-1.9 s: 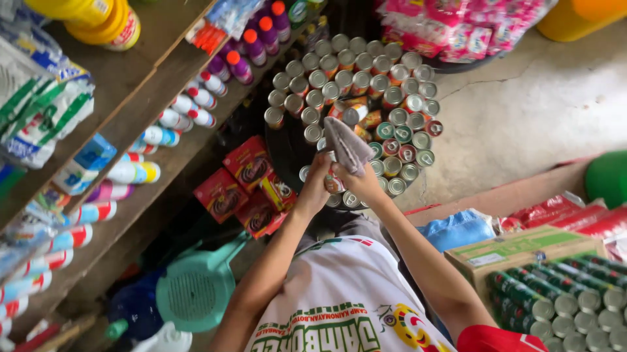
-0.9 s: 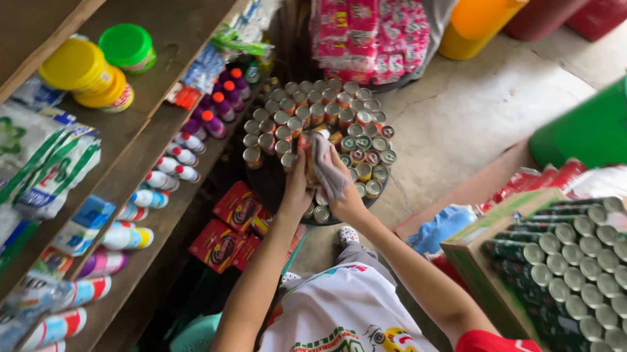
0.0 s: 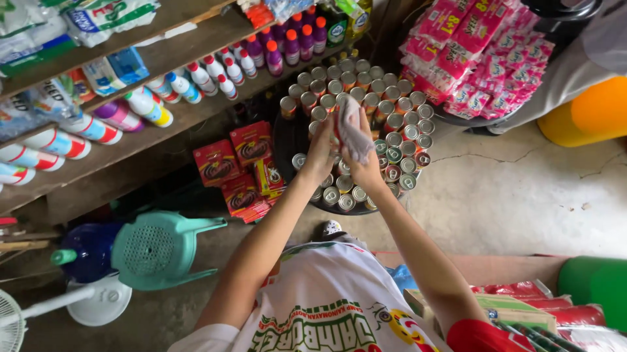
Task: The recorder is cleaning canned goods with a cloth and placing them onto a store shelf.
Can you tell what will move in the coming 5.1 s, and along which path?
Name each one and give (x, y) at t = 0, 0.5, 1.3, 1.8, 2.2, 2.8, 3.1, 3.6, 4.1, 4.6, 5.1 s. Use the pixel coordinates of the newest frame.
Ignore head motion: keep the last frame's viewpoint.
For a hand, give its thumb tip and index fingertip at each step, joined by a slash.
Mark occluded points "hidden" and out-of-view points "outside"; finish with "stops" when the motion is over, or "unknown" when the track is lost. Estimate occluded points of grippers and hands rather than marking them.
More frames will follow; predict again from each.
pale lilac cloth: (354, 130) (347, 153) (348, 156) (339, 155) (332, 167) (363, 158) (356, 162) (358, 165) (372, 164) (345, 155) (340, 156)
orange Lucky 7 can: (337, 132) (350, 123) (348, 131) (344, 129) (341, 136) (343, 150) (338, 149) (335, 146) (342, 154) (330, 140) (320, 135)
left hand: (329, 118)/(343, 113) (329, 124)/(348, 118) (334, 138)/(353, 132) (331, 139)/(350, 135) (342, 153)/(353, 155) (347, 163)/(350, 144) (343, 165)/(342, 133) (348, 177)/(347, 149) (334, 153)/(349, 141) (321, 136)/(341, 132) (309, 127)/(327, 126)
right hand: (346, 144)/(355, 115) (343, 169)/(357, 137) (345, 168)/(354, 143) (336, 174)/(338, 147) (330, 186)/(335, 158) (345, 176)/(356, 148) (353, 184)/(354, 151) (356, 191)/(345, 161) (367, 160)/(365, 148) (342, 180)/(338, 151) (343, 184)/(335, 154)

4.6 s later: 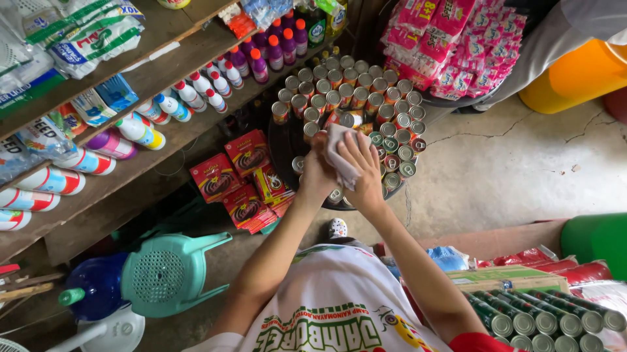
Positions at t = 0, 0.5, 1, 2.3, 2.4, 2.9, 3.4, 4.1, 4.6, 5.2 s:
pale lilac cloth: (342, 154) (338, 155) (348, 168) (369, 166) (368, 156) (358, 163) (353, 184) stops
orange Lucky 7 can: (324, 140) (314, 136) (306, 132) (327, 151) (328, 150) (325, 146) (272, 157) outside outside hidden
left hand: (315, 137)/(334, 131) (302, 130)/(320, 126) (286, 124)/(308, 120) (312, 138)/(325, 134) (313, 139)/(324, 133) (312, 139)/(314, 128) (262, 155)/(259, 141) (202, 253)/(205, 250) (197, 287)/(203, 288) (223, 243)/(224, 240)
right hand: (341, 178)/(334, 150) (342, 182)/(332, 153) (354, 174)/(350, 159) (362, 171)/(364, 159) (361, 171)/(366, 153) (344, 156)/(343, 146) (280, 165)/(273, 155) outside outside (562, 179)/(493, 135)

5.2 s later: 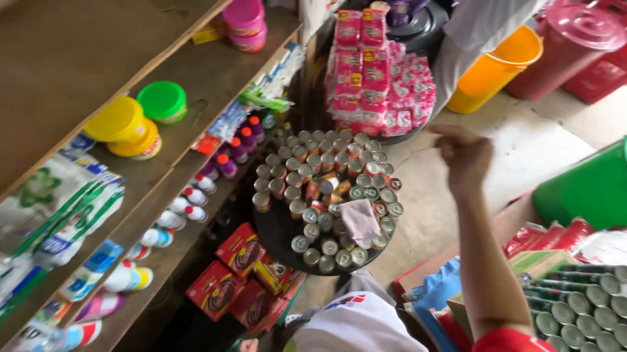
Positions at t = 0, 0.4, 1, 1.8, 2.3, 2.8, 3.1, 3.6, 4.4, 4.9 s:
pale lilac cloth: (360, 222) (360, 222) (360, 222) (360, 222) (360, 222) (321, 198) (313, 185) (313, 164) (372, 131) (386, 142)
orange Lucky 7 can: (298, 208) (298, 208) (298, 208) (298, 208) (262, 191) (250, 194) (274, 181) (302, 163) (361, 135) (374, 136)
left hand: (260, 332)/(259, 329) (288, 296)/(287, 297) (302, 318)/(296, 322) (261, 214)/(257, 207) (268, 210)/(265, 186) (256, 207)/(250, 201) (274, 193)/(278, 187) (300, 162)/(315, 160) (339, 129)/(358, 136) (355, 131)/(376, 140)
right hand: (504, 141)/(441, 131) (449, 144)/(437, 153) (364, 212)/(369, 216) (334, 218)/(330, 215) (338, 236)/(339, 225) (328, 218)/(325, 203) (315, 199)/(315, 188) (312, 184)/(315, 160) (351, 149)/(367, 123) (371, 159)/(386, 136)

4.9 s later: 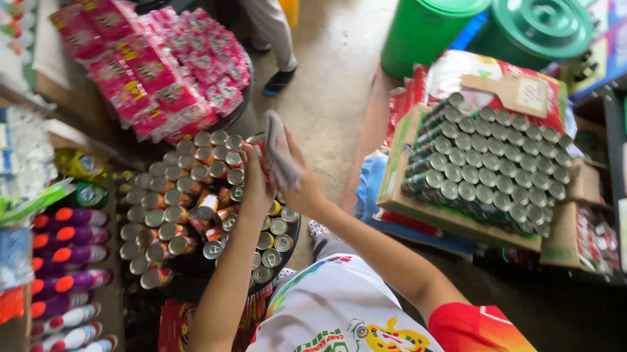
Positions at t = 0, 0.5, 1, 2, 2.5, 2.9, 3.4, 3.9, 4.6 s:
pale lilac cloth: (281, 153) (291, 168) (279, 193) (264, 198) (270, 186) (277, 190) (265, 188) (268, 170) (263, 212)
orange Lucky 7 can: (263, 159) (274, 173) (258, 167) (254, 194) (259, 194) (265, 191) (259, 194) (258, 187) (243, 192)
left hand: (243, 148)/(272, 139) (252, 162)/(263, 157) (245, 177)/(264, 174) (236, 204)/(250, 186) (283, 203)/(256, 180) (280, 199)/(257, 186) (275, 196)/(256, 178) (256, 190)/(248, 175) (227, 204)/(245, 188)
right hand: (278, 170)/(279, 141) (288, 187)/(279, 159) (278, 222)/(265, 202) (271, 235)/(256, 206) (279, 215)/(259, 191) (287, 209)/(269, 194) (276, 212)/(250, 199) (265, 191)/(260, 170) (276, 234)/(253, 218)

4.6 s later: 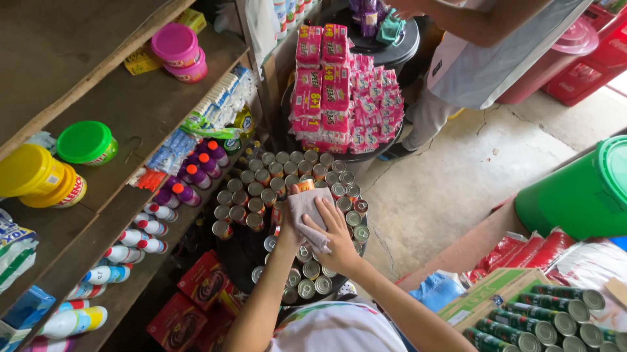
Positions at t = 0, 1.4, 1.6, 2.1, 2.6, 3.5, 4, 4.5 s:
pale lilac cloth: (311, 215) (329, 198) (334, 192) (342, 180) (347, 198) (340, 172) (330, 177) (340, 175)
orange Lucky 7 can: (304, 191) (306, 177) (309, 173) (313, 169) (319, 176) (328, 200) (329, 202) (329, 194)
left hand: (289, 191)/(309, 187) (285, 170)/(316, 169) (289, 169)/(321, 169) (294, 170)/(325, 163) (295, 179)/(323, 171) (328, 197)/(326, 184) (341, 209)/(320, 179) (341, 203)/(324, 182)
right hand: (316, 236)/(308, 210) (328, 224)/(329, 200) (333, 223)/(324, 190) (347, 211)/(334, 188) (346, 213)/(347, 208) (341, 195)/(335, 168) (333, 201)/(325, 175) (349, 192)/(331, 174)

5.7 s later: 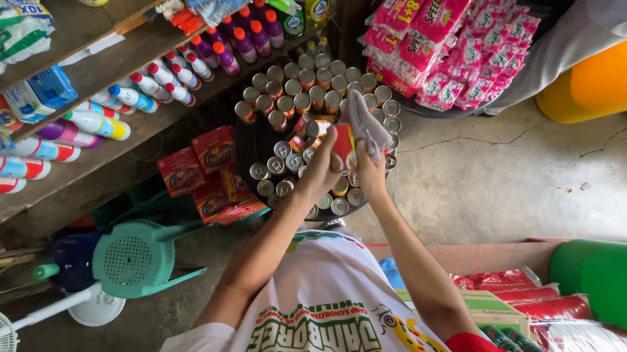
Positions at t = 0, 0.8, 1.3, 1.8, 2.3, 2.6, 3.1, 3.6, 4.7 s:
pale lilac cloth: (365, 125) (339, 170) (345, 180) stops
orange Lucky 7 can: (343, 148) (295, 129) (280, 134) (240, 123) outside outside outside outside hidden
left hand: (333, 128)/(354, 125) (278, 118)/(299, 111) (264, 115)/(294, 112) (210, 110)/(242, 94) (183, 159)/(205, 150) (204, 185)/(217, 181) (209, 205)/(219, 202) (222, 202)/(231, 200) (269, 207)/(264, 208)
right hand: (354, 146)/(362, 126) (344, 167)/(338, 164) (320, 161)/(321, 159) (248, 131)/(240, 120) outside outside outside outside (389, 144)/(387, 141)

